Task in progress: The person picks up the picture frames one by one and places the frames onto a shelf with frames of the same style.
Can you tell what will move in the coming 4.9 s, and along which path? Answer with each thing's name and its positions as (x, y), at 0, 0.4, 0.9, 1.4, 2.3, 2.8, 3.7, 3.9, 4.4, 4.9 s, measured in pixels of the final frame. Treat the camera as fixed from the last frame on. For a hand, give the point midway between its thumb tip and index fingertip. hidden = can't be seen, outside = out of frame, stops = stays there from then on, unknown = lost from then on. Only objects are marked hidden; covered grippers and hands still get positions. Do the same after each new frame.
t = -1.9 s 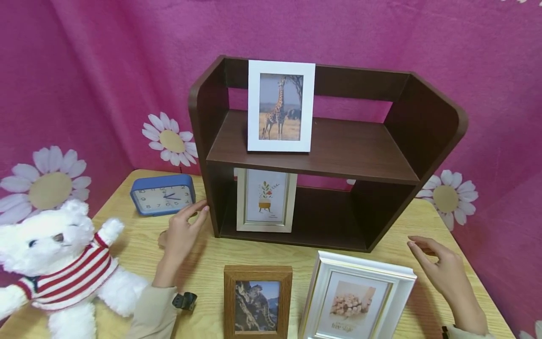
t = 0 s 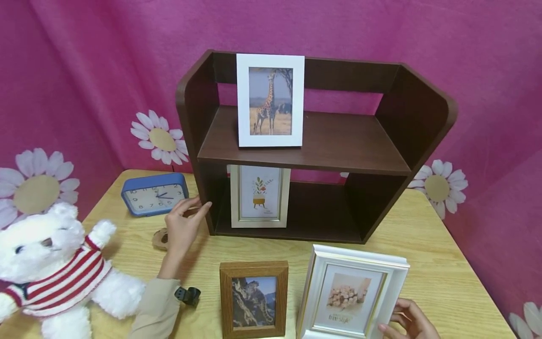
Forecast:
white picture frame with pink bouquet print: (347, 299) (347, 298) (345, 296) (350, 286) (349, 245) (342, 224) (335, 206) (333, 205) (328, 202) (324, 198)
right hand: (381, 307) (380, 309) (379, 304) (382, 296) (381, 258) (372, 236) (363, 219) (360, 217) (357, 212) (353, 206)

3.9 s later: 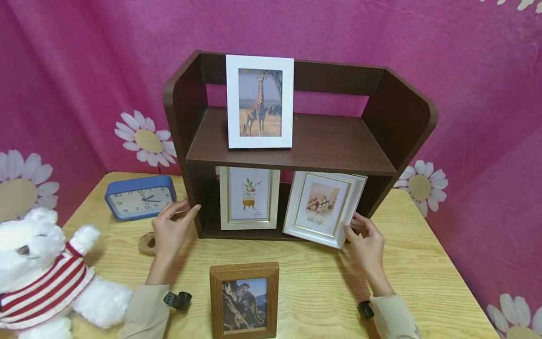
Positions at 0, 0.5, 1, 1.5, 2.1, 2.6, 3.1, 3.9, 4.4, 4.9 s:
white picture frame with pink bouquet print: (322, 205) (317, 202) stops
right hand: (348, 217) (345, 212) (341, 206) (342, 205) (342, 206) (343, 208) (343, 210) (307, 246) (284, 282) (276, 295)

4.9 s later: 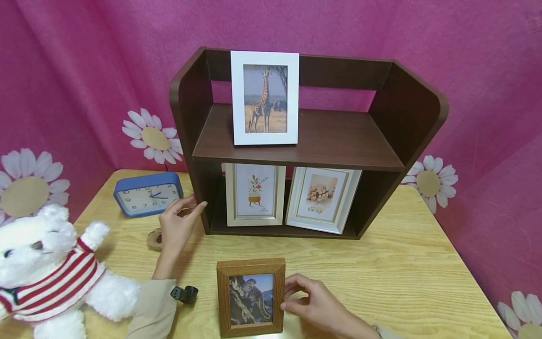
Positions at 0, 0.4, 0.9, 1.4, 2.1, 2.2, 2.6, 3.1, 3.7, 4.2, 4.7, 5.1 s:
brown wooden picture frame with leopard photo: (252, 299) (251, 298) (252, 298) (252, 298) (258, 282) (261, 277) (287, 248) (326, 203) (360, 152) (368, 119) (364, 108) (355, 111)
right hand: (282, 291) (281, 293) (282, 292) (286, 293) (291, 280) (294, 275) (319, 255) (358, 222) (389, 182) (394, 144) (390, 127) (383, 124)

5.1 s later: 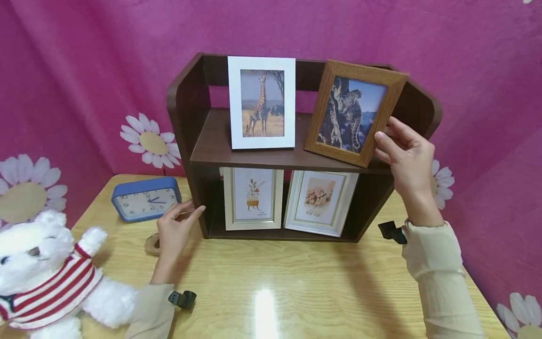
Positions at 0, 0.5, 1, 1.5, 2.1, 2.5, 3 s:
right hand: (379, 127) (378, 123) (373, 117) (371, 116) (371, 116) (371, 119) (384, 140)

